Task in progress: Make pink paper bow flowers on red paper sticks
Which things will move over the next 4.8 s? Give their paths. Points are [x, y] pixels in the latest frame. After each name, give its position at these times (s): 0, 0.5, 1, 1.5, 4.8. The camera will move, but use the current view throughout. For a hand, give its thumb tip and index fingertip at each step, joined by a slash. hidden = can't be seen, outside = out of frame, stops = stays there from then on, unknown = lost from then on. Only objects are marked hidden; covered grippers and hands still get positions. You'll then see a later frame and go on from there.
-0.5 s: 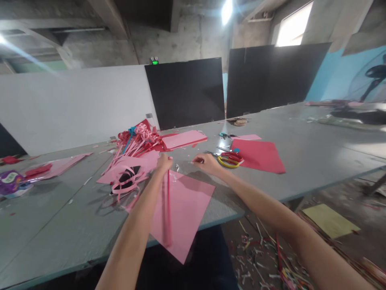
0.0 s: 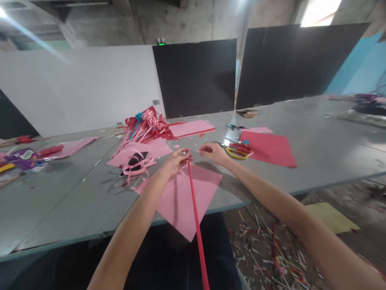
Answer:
red paper stick: [197, 222] [204, 225] [193, 225] [193, 224] hidden
left hand: [191, 156]/[190, 150] [194, 159]/[197, 156] stops
right hand: [198, 152]/[199, 154] [197, 157]/[198, 158] [197, 161]/[197, 163] [197, 161]/[196, 163] [194, 155]/[194, 157]

